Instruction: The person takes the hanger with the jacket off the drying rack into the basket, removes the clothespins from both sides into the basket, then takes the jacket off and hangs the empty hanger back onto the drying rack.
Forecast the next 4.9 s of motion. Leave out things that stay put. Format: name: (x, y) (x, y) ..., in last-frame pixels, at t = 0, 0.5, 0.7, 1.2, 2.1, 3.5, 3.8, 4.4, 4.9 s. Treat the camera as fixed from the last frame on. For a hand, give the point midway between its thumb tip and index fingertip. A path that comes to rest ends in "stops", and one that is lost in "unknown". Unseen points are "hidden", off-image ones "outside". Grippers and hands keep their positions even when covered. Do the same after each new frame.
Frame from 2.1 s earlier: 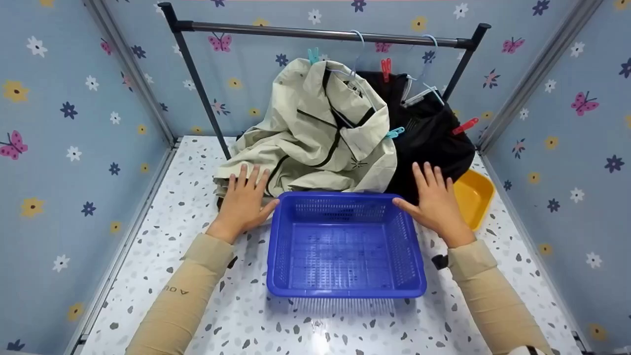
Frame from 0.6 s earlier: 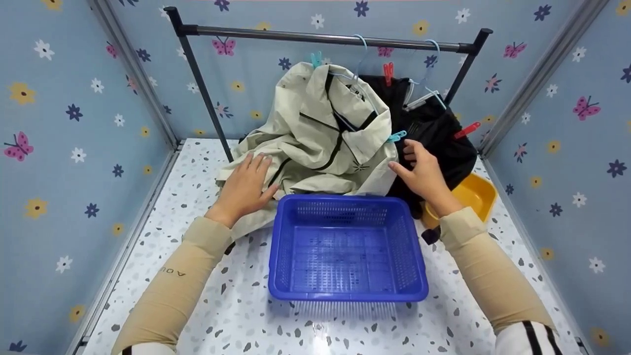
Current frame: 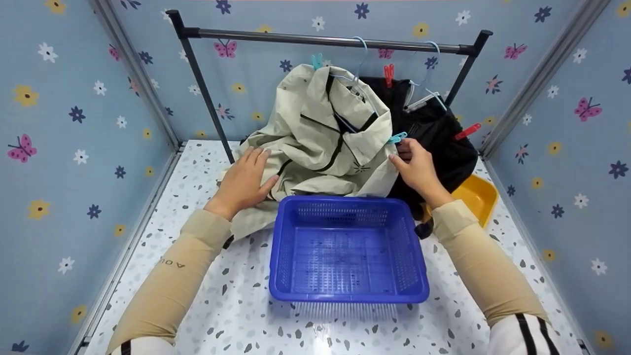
light blue hanger: (357, 80) (356, 80) (355, 80) (348, 80) (326, 83) (319, 81) (320, 80) (320, 79) (319, 72)
teal clothespin: (398, 138) (398, 138) (398, 138) (394, 134) (384, 122) (383, 105) (386, 104) (388, 102) (389, 98)
teal clothespin: (317, 61) (318, 61) (317, 61) (307, 64) (279, 75) (262, 87) (260, 89) (259, 89) (259, 81)
left hand: (267, 159) (264, 149) (264, 146) (262, 131) (254, 116) (245, 105) (243, 110) (243, 110) (242, 98)
right hand: (388, 144) (384, 146) (384, 147) (382, 144) (375, 135) (374, 118) (376, 116) (378, 114) (378, 109)

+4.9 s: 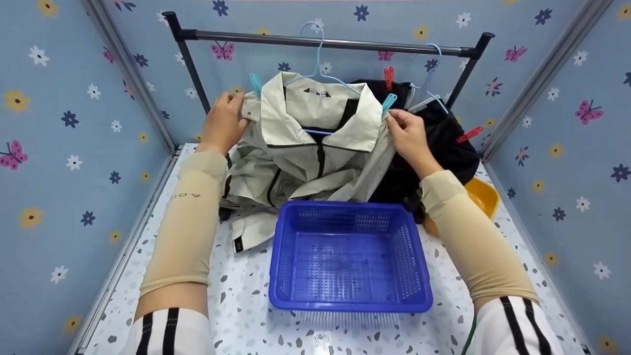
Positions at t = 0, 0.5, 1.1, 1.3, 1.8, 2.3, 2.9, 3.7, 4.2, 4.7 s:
beige jacket: (310, 151) (309, 146) (307, 141) (307, 137) (310, 138) (314, 158) (321, 174) stops
light blue hanger: (317, 75) (318, 65) (316, 54) (315, 45) (315, 43) (323, 76) (338, 108) (348, 125) (361, 126) (364, 129)
teal clothespin: (389, 102) (390, 95) (392, 87) (394, 77) (395, 75) (404, 104) (414, 133) (425, 148) (433, 154) (435, 155)
teal clothespin: (256, 84) (253, 74) (247, 66) (243, 55) (242, 55) (251, 89) (270, 124) (279, 140) (295, 138) (297, 141)
blue plastic basket: (349, 257) (349, 257) (349, 257) (349, 257) (349, 257) (349, 257) (349, 257) (349, 257) (349, 257) (353, 274)
left hand: (239, 101) (235, 91) (230, 84) (226, 74) (223, 77) (234, 113) (253, 147) (252, 164) (274, 216) (286, 230)
right hand: (378, 113) (378, 105) (380, 98) (381, 90) (382, 88) (393, 118) (401, 144) (405, 159) (412, 161) (415, 162)

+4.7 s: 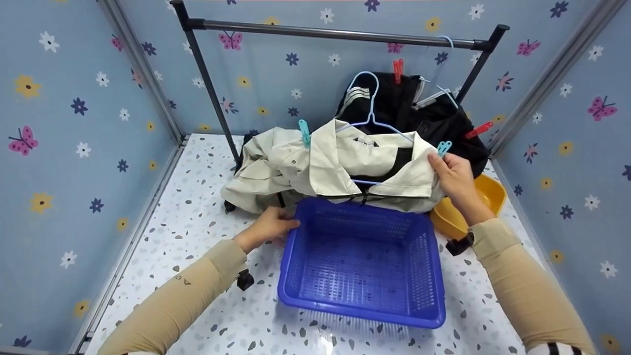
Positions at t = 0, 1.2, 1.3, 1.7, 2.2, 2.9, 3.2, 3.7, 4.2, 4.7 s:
beige jacket: (327, 172) (335, 180) (335, 183) (333, 193) (329, 196) (325, 200) stops
light blue hanger: (372, 121) (377, 134) (376, 142) (369, 168) (362, 178) (346, 193) stops
teal clothespin: (444, 149) (460, 156) (457, 162) (447, 184) (440, 194) (420, 209) (417, 212) (413, 217) stops
teal clothespin: (305, 132) (306, 152) (305, 161) (303, 188) (299, 197) (286, 210) stops
blue plastic basket: (362, 263) (338, 253) stops
left hand: (291, 221) (265, 213) (266, 213) (265, 214) (264, 187) (272, 215) stops
right hand: (423, 156) (439, 165) (438, 172) (428, 192) (422, 203) (403, 215) (403, 209) (399, 215) (407, 207) (407, 210)

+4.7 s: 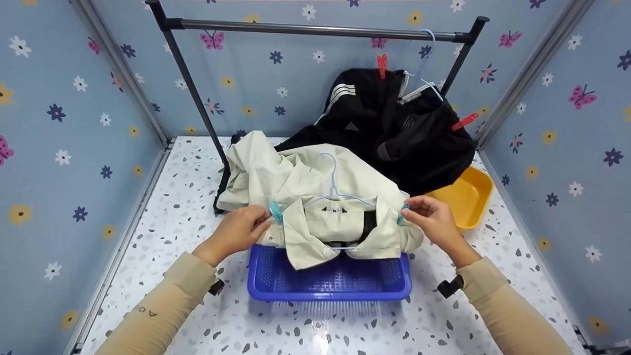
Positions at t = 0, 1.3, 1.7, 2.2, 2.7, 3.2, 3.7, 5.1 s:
teal clothespin: (403, 214) (446, 189) (455, 194) (455, 203) (451, 208) (447, 213) (442, 219) (442, 219)
right hand: (396, 204) (432, 186) (440, 190) (439, 199) (436, 207) (439, 206) (450, 190) (427, 176)

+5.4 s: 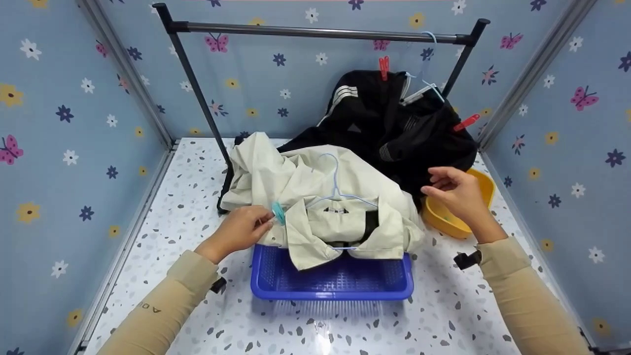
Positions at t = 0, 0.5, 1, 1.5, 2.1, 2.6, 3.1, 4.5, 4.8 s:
beige jacket: (317, 200) (317, 200) (317, 200) (316, 200) (315, 200) (312, 200) (298, 201) (310, 185) (312, 178)
right hand: (418, 177) (402, 175) (387, 174) (368, 175) (343, 179) (315, 188) (287, 200) (268, 213) (268, 206)

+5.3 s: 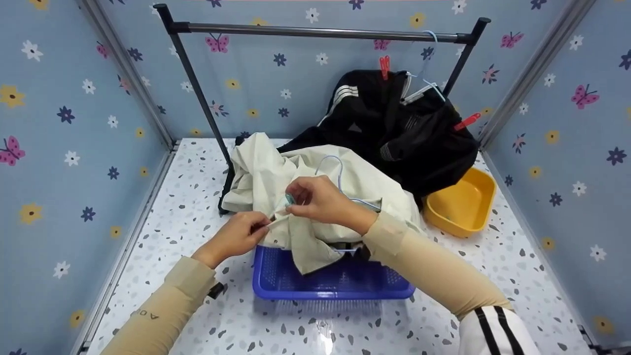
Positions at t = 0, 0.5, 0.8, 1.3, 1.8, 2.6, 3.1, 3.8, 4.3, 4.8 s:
beige jacket: (285, 191) (302, 201) (315, 202) stops
teal clothespin: (290, 198) (314, 192) (327, 187) (352, 180) (380, 178) (409, 180) (426, 179) (445, 187) (454, 193) (457, 197)
right hand: (281, 200) (305, 192) (317, 187) (343, 179) (370, 176) (400, 176) (417, 175) (434, 183) (440, 188) (444, 193)

